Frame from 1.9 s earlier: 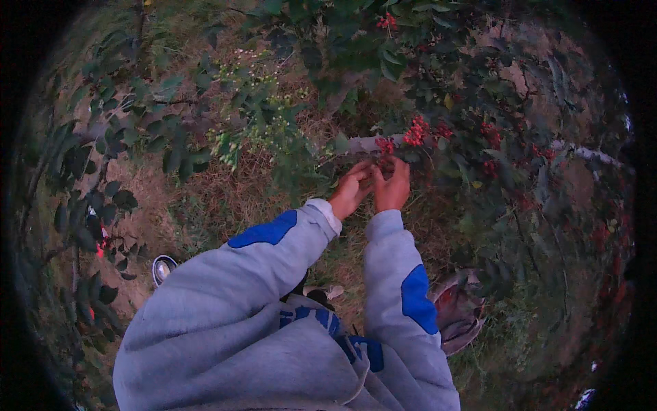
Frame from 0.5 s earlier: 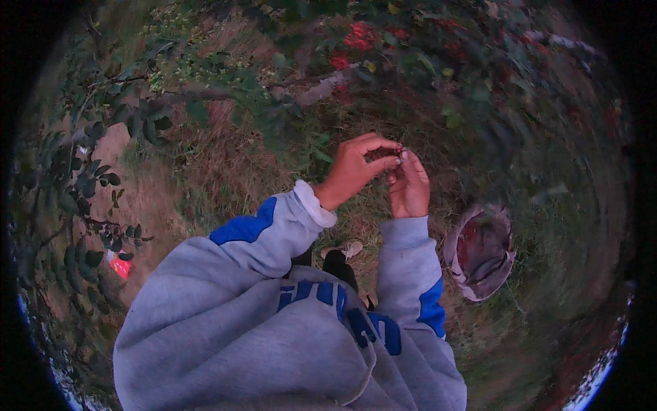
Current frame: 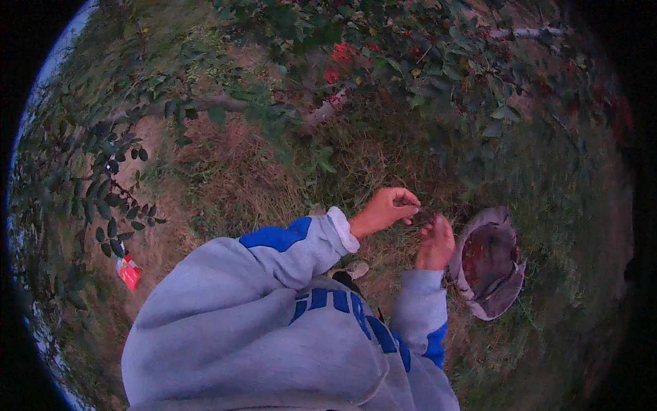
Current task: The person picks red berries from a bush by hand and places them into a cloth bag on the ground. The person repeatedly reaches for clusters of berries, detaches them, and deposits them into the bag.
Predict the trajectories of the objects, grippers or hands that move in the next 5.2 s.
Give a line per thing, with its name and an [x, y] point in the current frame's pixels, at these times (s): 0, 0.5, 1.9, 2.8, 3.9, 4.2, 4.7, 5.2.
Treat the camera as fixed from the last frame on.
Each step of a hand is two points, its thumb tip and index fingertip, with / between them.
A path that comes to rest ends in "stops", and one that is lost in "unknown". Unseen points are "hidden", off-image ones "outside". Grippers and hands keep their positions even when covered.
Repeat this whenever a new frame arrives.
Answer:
small red berry sprig: hidden [334, 101] [334, 101] [334, 101] [334, 101] [331, 99] [332, 99] [333, 119]
left hand: [414, 209]/[416, 206] [357, 150]/[358, 144] [345, 125]/[360, 125] [405, 198]/[419, 193] [337, 149]/[344, 144] [329, 120]/[333, 115] [338, 111]/[346, 109] [335, 126]/[339, 125]
right hand: [440, 222]/[438, 216] [481, 256]/[477, 246] [369, 141]/[369, 137] [431, 210]/[427, 202] [364, 137]/[357, 136] [350, 118]/[345, 119] [348, 117]/[346, 119] [354, 131]/[350, 130]

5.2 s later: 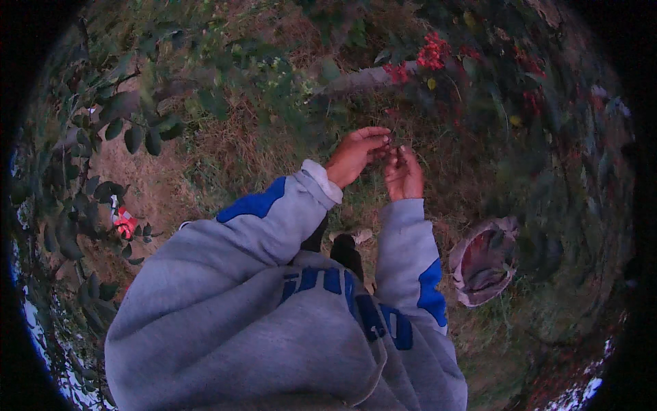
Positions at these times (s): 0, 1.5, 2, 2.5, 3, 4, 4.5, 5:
small red berry sprig: [392, 152] [466, 313] hidden hidden hidden hidden hidden hidden
large red berry cluster: [432, 51] [432, 51] [432, 51] [432, 51] [430, 47] [446, 56] [435, 65] [460, 103]
left hand: [383, 135]/[387, 130] [460, 292]/[463, 284] [440, 275]/[440, 270] [422, 190]/[425, 179] [403, 59]/[413, 56] [412, 50]/[430, 52] [411, 49]/[432, 54] [421, 60]/[429, 60]
right hand: [406, 149]/[401, 144] [458, 288]/[462, 282] [461, 290]/[464, 286] [461, 254]/[462, 251] [437, 75]/[442, 48] [455, 80]/[465, 70] [440, 75]/[449, 63] [475, 117]/[477, 102]

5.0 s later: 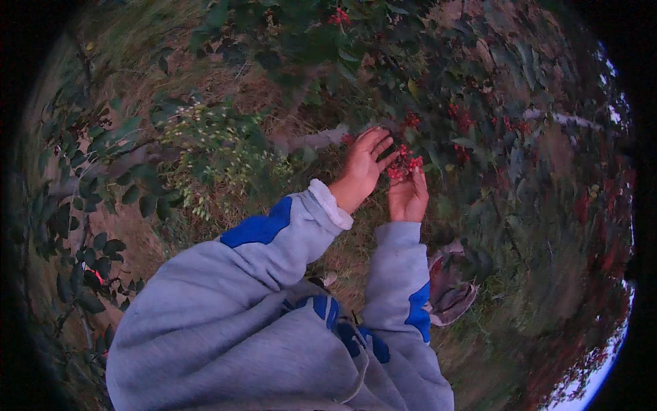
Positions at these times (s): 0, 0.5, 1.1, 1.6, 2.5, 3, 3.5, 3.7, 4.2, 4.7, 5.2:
large red berry cluster: [403, 164] [418, 229] [449, 311] [451, 340] [449, 350] [450, 346] [451, 341] [452, 342] [456, 344] [456, 346] hidden
left hand: [373, 131]/[379, 128] [417, 220]/[419, 211] [441, 303]/[448, 296] [448, 332]/[452, 324] [442, 345]/[442, 334] [442, 340]/[445, 332] [439, 333]/[443, 330] [441, 337]/[445, 334] [444, 336]/[448, 334] [442, 340]/[448, 335] [449, 327]/[456, 330]
right hand: [417, 171]/[417, 158] [431, 229]/[432, 214] [450, 304]/[451, 290] [453, 329]/[454, 319] [450, 338]/[454, 334] [452, 336]/[455, 331] [455, 333]/[457, 325] [454, 334]/[457, 327] [459, 337]/[461, 331] [461, 343]/[466, 338] [483, 330]/[490, 327]

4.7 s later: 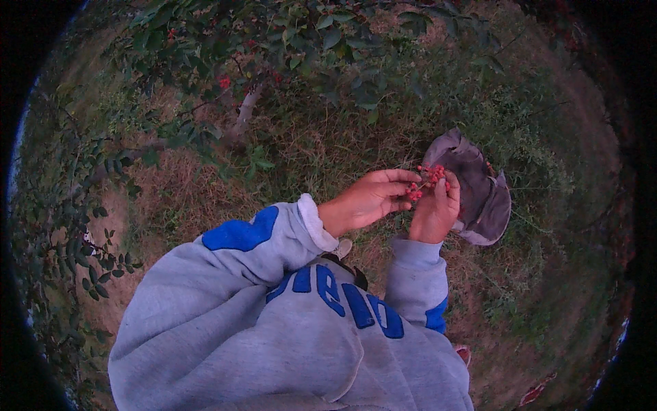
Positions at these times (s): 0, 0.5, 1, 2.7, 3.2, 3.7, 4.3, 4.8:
medium red berry cluster: [224, 82] [224, 82] [224, 82] [224, 82] [231, 85] [256, 84] [249, 82] [241, 80]
left hand: [405, 186]/[416, 179] [384, 152]/[415, 163] [376, 150]/[403, 158] [259, 119]/[267, 116] [249, 112]/[256, 104] [248, 105]/[255, 97] [233, 103]/[239, 92] [239, 107]/[245, 97]
right hand: [444, 180]/[446, 171] [500, 182]/[509, 176] [393, 178]/[396, 168] [288, 111]/[288, 107] [242, 83]/[240, 76] [266, 84]/[268, 82] [241, 89]/[247, 81] [247, 72]/[250, 72]

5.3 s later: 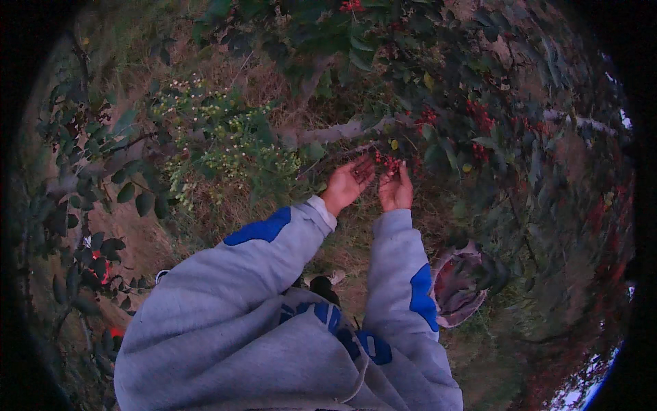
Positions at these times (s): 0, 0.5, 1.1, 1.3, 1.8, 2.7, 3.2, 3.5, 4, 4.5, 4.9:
medium red berry cluster: [389, 164] [409, 192] [436, 281] [440, 306] [444, 337] hidden hidden hidden hidden hidden hidden
left hand: [353, 161]/[365, 156] [365, 172]/[383, 174] [436, 275]/[439, 269] [443, 300]/[443, 297] [443, 321]/[447, 315] [447, 330]/[450, 328] [394, 252]/[398, 245] [357, 166]/[354, 157] [365, 143]/[364, 135] [362, 150]/[363, 141] [356, 145]/[358, 142]
right hand: [405, 163]/[402, 162] [426, 194]/[419, 191] [451, 278]/[445, 276] [456, 306]/[451, 304] [456, 342]/[454, 337] [436, 335]/[440, 332] [465, 304]/[469, 301] [403, 288]/[405, 283] [376, 285]/[378, 279] [369, 282]/[370, 277] [367, 284]/[368, 279]

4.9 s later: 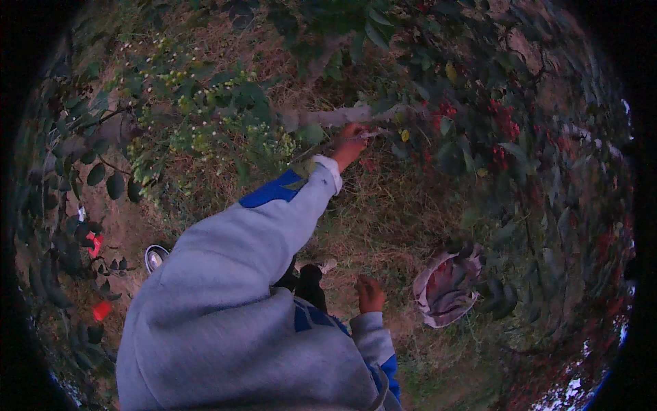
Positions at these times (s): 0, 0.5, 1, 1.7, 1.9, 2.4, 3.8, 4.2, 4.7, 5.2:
tiny dark red berry sprig: hidden [386, 209] [419, 297] [428, 335] [428, 337] [433, 327] hidden hidden hidden hidden
left hand: [364, 136]/[366, 132] [381, 212]/[382, 213] [419, 300]/[426, 290] [431, 333]/[434, 325] [430, 333]/[434, 325] [430, 324]/[433, 317] [400, 266]/[405, 260] [386, 183]/[389, 175] [392, 153]/[401, 154] [391, 150]/[396, 153]
right hand: [359, 284]/[361, 278] [387, 251]/[396, 239] [421, 298]/[424, 290] [433, 336]/[433, 331] [432, 340]/[433, 334] [421, 330]/[427, 320] [428, 274]/[425, 267] [428, 181]/[427, 174] [409, 170]/[406, 165] [410, 164]/[409, 158]

